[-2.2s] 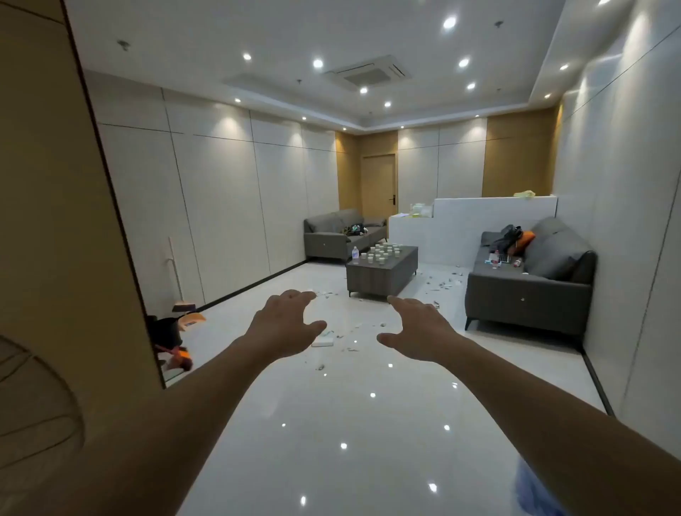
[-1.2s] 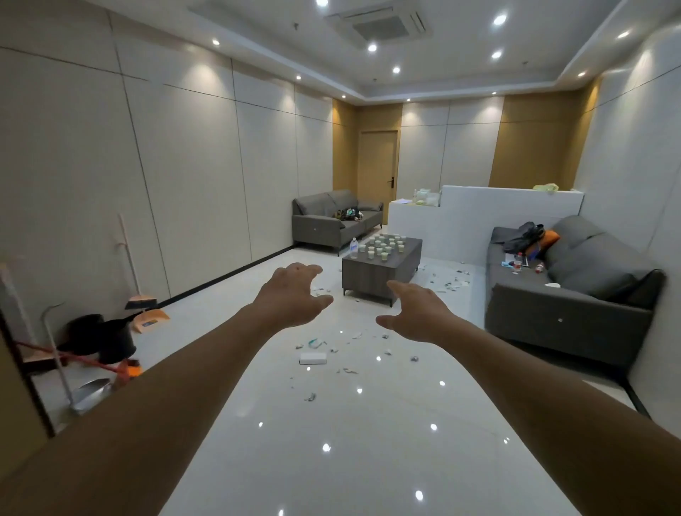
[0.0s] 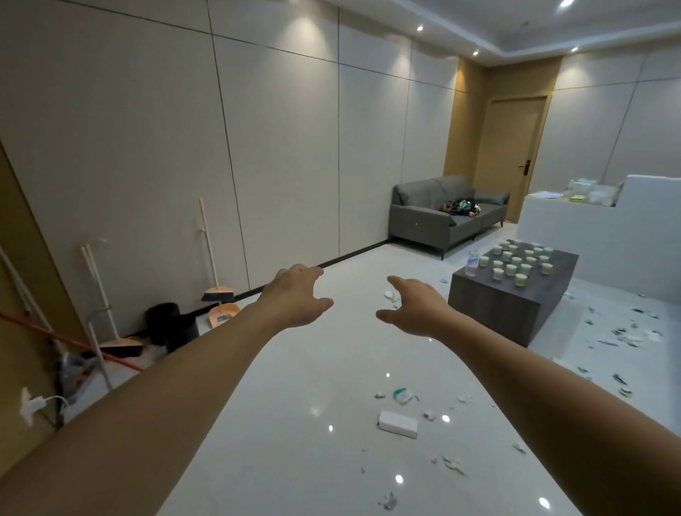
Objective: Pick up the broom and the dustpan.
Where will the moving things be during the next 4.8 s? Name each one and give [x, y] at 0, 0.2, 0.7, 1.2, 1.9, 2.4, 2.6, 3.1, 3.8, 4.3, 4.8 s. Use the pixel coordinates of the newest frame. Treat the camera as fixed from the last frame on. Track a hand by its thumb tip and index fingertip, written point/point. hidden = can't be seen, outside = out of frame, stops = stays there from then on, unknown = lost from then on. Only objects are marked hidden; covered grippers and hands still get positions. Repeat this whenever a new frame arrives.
peach broom with dark bristles: [212, 257] [212, 257] [212, 257] [212, 257] [212, 257] [212, 257] [212, 257] [212, 257] [209, 262] [226, 254] [251, 258]
peach long-handled dustpan: [223, 313] [223, 313] [223, 313] [223, 313] [223, 313] [223, 313] [223, 313] [223, 313] [218, 315] [225, 309] [253, 292]
left hand: [331, 297]/[319, 267] [306, 258]/[299, 238] [281, 237]/[275, 227] [264, 228]/[260, 225] [223, 227]/[216, 226] [210, 224]/[202, 222] [207, 220]/[200, 218] [200, 224]/[198, 219] [203, 231]/[205, 233] [213, 231]/[213, 231] [233, 232]/[230, 234]
right hand: [376, 311]/[391, 275] [344, 273]/[358, 248] [304, 244]/[313, 228] [289, 230]/[294, 222] [237, 227]/[241, 223] [228, 224]/[230, 223] [226, 220]/[229, 220] [213, 224]/[216, 227] [206, 242]/[205, 244] [215, 235]/[214, 232] [243, 234]/[244, 236]

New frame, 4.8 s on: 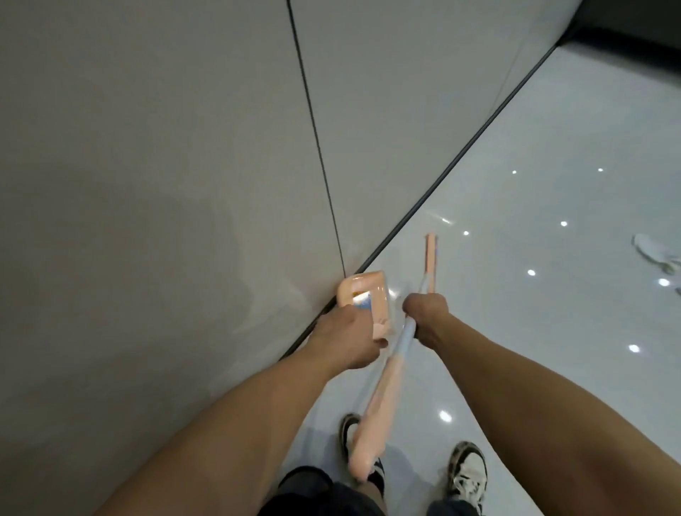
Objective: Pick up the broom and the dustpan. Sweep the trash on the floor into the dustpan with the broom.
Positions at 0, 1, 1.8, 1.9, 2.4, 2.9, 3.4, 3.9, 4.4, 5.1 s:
peach broom with dark bristles: [410, 325] outside outside outside outside outside outside outside outside outside
peach long-handled dustpan: [365, 301] [509, 337] [613, 281] [611, 275] [619, 238] [617, 227] [608, 229] [604, 232] [604, 228] [615, 222]
clump of white tissue scraps: [657, 253] [657, 253] [657, 253] [657, 253] [657, 253] [657, 253] outside outside outside outside
left hand: [379, 333]/[361, 328] outside outside outside outside outside outside outside outside outside
right hand: [409, 309]/[408, 305] outside outside outside outside outside outside outside outside outside

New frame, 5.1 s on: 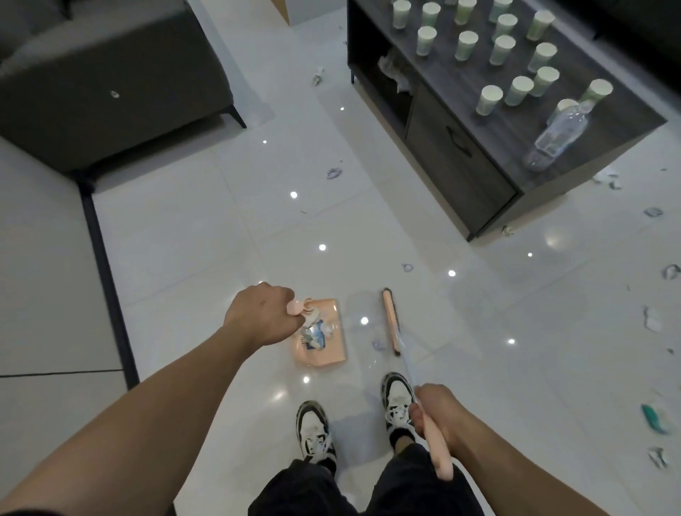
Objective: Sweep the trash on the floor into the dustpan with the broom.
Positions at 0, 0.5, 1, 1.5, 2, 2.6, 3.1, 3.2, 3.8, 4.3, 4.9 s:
peach broom with dark bristles: [410, 378] [383, 352] [469, 300] [461, 322] [415, 279] [350, 176] [355, 105] [350, 113] [316, 160] [291, 115] [310, 16]
peach long-handled dustpan: [318, 333] [311, 332] [380, 276] [407, 264] [350, 259] [253, 177] [261, 124] [260, 122] [241, 135] [214, 94] outside
clump of white tissue scraps: [314, 332] [312, 329] [353, 295] [358, 295] [350, 294] [290, 245] [283, 236] [282, 236] [284, 243] [279, 199] [281, 121]
left hand: [300, 309]/[278, 314] [281, 298]/[259, 303] [352, 255]/[335, 264] [375, 234]/[359, 240] [312, 213]/[298, 221] [219, 150]/[209, 161] [224, 107]/[216, 121] [222, 105]/[215, 117] [210, 114]/[204, 125] [186, 65]/[179, 80] outside
right hand: [417, 398]/[411, 402] [396, 373]/[396, 384] [471, 320]/[469, 325] [479, 353]/[477, 353] [428, 308]/[427, 306] [358, 188]/[358, 194] [364, 113]/[362, 117] [360, 122]/[358, 126] [342, 159]/[342, 158] [303, 120]/[307, 128] [315, 27]/[316, 31]

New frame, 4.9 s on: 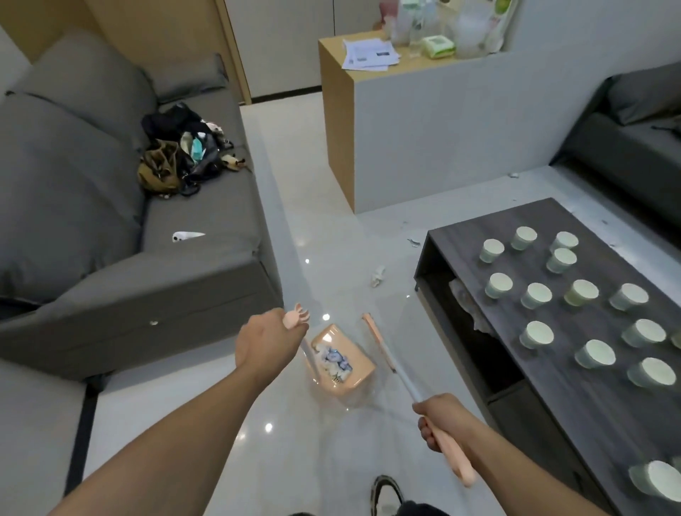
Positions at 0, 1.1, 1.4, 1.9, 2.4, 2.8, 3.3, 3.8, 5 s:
peach broom with dark bristles: [412, 390] [387, 222] [380, 225] [404, 195] [420, 164] [410, 143] [436, 157] [450, 146] [426, 142]
peach long-handled dustpan: [338, 362] [331, 209] [346, 199] [364, 179] [381, 135] [376, 124] [395, 122] [419, 115] [413, 118]
clump of white tissue scraps: [334, 362] [328, 209] [343, 200] [362, 179] [378, 135] [374, 124] [392, 122] [417, 114] [412, 117]
left hand: [300, 318]/[284, 335] [322, 192]/[313, 197] [326, 183]/[317, 187] [341, 155]/[333, 160] [361, 116]/[353, 119] [365, 110]/[358, 113] [389, 106]/[380, 107] [415, 99]/[406, 100] [416, 105]/[409, 101]
right hand: [418, 414]/[419, 422] [389, 233]/[387, 233] [387, 232]/[386, 233] [410, 200]/[410, 203] [422, 169]/[421, 171] [412, 148]/[412, 146] [438, 162]/[436, 164] [447, 150]/[446, 151] [423, 143]/[427, 141]

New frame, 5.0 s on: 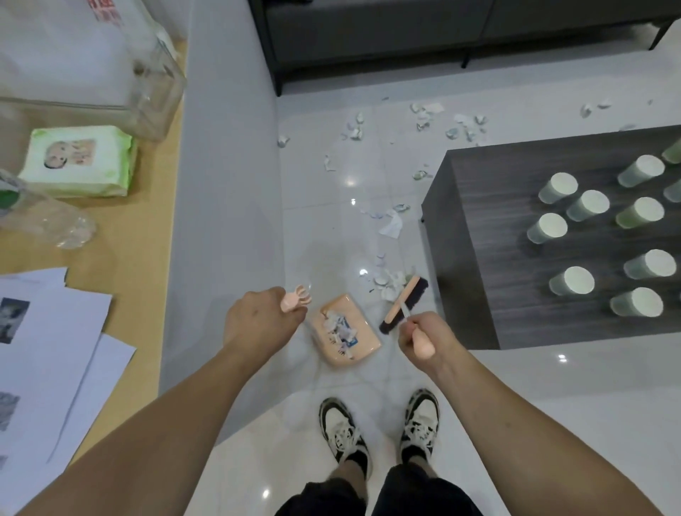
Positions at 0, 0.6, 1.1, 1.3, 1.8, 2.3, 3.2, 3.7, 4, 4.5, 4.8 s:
peach broom with dark bristles: [410, 319] [392, 270] [394, 299] [396, 279] [422, 242] [418, 211] [405, 177] [344, 108] [341, 94] [377, 48] [330, 33]
peach long-handled dustpan: [345, 331] [320, 285] [311, 266] [325, 241] [345, 211] [360, 180] [345, 123] [302, 103] [305, 89] [323, 40] [315, 26]
clump of white tissue scraps: [339, 331] [316, 286] [307, 267] [321, 241] [342, 213] [357, 181] [341, 123] [299, 104] [302, 90] [320, 42] [313, 28]
bunch of torn white paper scraps: [389, 282] [363, 225] [367, 220] [367, 220] [367, 220] [370, 208] [376, 182] [374, 149] stops
small crumpled paper ball: [283, 140] [283, 140] [283, 140] [283, 140] [283, 140] [283, 140] [283, 140] [283, 140] [283, 140] [283, 140] [286, 124]
left hand: [298, 305]/[277, 317] [287, 267]/[272, 279] [275, 230]/[265, 241] [281, 216]/[270, 228] [304, 181]/[293, 191] [318, 165]/[306, 178] [312, 102]/[301, 108] [273, 82]/[263, 93] [269, 74]/[258, 90] [285, 31]/[278, 40] [278, 29]/[272, 41]
right hand: [407, 327]/[408, 317] [397, 283]/[400, 283] [400, 325]/[397, 327] [409, 299]/[406, 301] [439, 258]/[435, 263] [436, 226]/[431, 232] [417, 192]/[415, 197] [355, 116]/[355, 121] [351, 98]/[354, 96] [386, 53]/[387, 54] [338, 37]/[342, 34]

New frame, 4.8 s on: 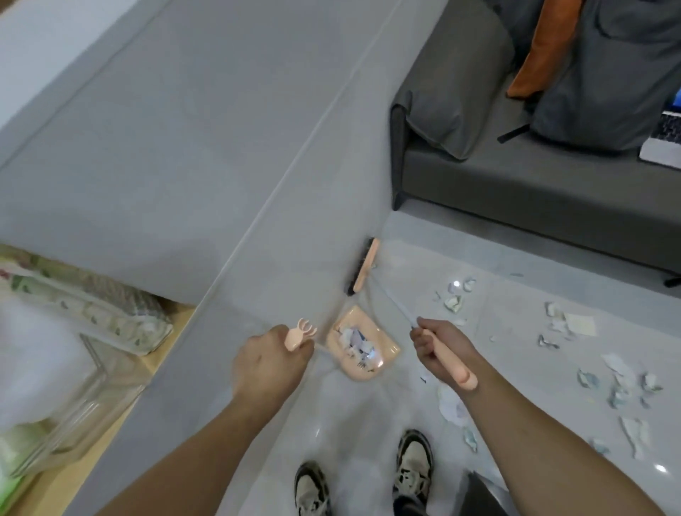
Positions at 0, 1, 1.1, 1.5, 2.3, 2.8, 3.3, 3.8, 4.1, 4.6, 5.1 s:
peach broom with dark bristles: [404, 314] [447, 311] [427, 293] [421, 289] [452, 230] [512, 311] [478, 375] [446, 352] [446, 409] [464, 480] outside
peach long-handled dustpan: [361, 344] [381, 312] [378, 307] [354, 279] [405, 240] [433, 247] [387, 277] [373, 284] [380, 297] [382, 379] [367, 463]
clump of white tissue scraps: [358, 346] [375, 312] [373, 308] [349, 278] [399, 240] [427, 245] [383, 273] [370, 283] [375, 294] [377, 374] [362, 456]
bunch of torn white paper scraps: [450, 399] [450, 399] [450, 399] [450, 399] [450, 399] [450, 399] [450, 399] [450, 399] [449, 366] [448, 408] [446, 456]
small crumpled paper ball: [372, 268] [391, 274] [394, 275] [409, 267] [452, 246] [468, 261] [431, 274] hidden hidden hidden hidden
left hand: [304, 337]/[283, 356] [341, 281]/[325, 290] [341, 273]/[325, 284] [337, 234]/[326, 240] [374, 216]/[359, 230] [409, 210]/[391, 216] [382, 225]/[369, 227] [361, 234]/[348, 235] [386, 255]/[377, 254] [376, 321]/[366, 316] [360, 407]/[341, 403]
right hand: [415, 323]/[418, 327] [454, 324]/[454, 331] [437, 303]/[432, 311] [431, 308]/[428, 317] [467, 251]/[463, 253] [520, 344]/[513, 343] [476, 425]/[471, 419] [456, 393]/[452, 392] [452, 485]/[445, 479] outside outside

